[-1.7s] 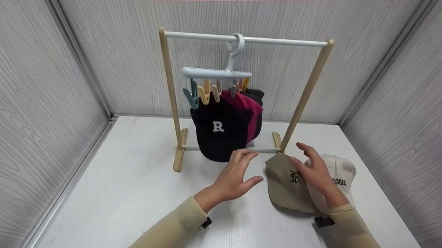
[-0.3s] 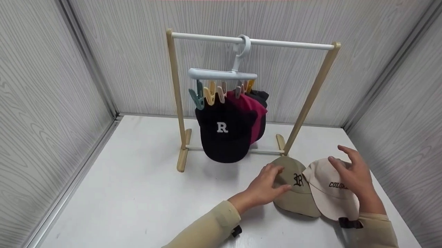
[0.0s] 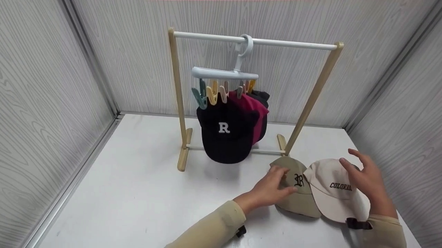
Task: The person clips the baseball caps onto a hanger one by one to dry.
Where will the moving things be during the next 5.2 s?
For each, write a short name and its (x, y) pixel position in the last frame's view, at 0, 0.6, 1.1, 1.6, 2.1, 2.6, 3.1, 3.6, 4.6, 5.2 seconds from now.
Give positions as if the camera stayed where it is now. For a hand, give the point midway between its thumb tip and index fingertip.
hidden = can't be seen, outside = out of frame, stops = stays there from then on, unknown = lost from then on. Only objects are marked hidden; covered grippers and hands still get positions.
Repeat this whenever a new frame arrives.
white COLORADO baseball cap: (334, 189) (334, 189) (334, 189) (335, 188) (335, 189) (335, 188) (334, 187) (330, 188) (304, 189) (290, 190)
left hand: (290, 175) (300, 173) (308, 173) (313, 175) (314, 177) (313, 171) (317, 167) (315, 168) (295, 167) (282, 165)
right hand: (342, 151) (351, 157) (346, 163) (345, 168) (348, 167) (349, 166) (349, 164) (345, 163) (317, 163) (301, 161)

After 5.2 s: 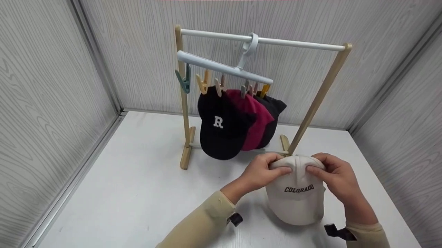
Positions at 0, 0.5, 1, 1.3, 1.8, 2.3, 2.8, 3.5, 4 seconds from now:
white COLORADO baseball cap: (297, 189) (283, 184) (270, 178) (263, 177) (253, 173) (244, 168) (235, 162) (221, 154) (214, 147)
left hand: (285, 165) (272, 159) (258, 155) (252, 153) (242, 149) (231, 143) (222, 137) (210, 123) (205, 113)
right hand: (304, 162) (290, 157) (277, 153) (271, 152) (262, 146) (251, 139) (241, 132) (226, 122) (217, 114)

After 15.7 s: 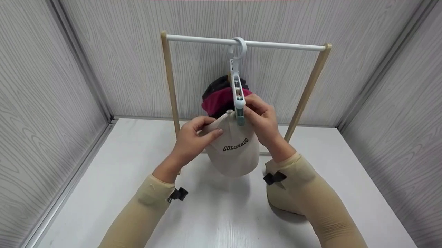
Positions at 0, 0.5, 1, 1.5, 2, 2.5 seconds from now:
right hand: (235, 102) (243, 101) (249, 101) (252, 106) (256, 112) (262, 121)

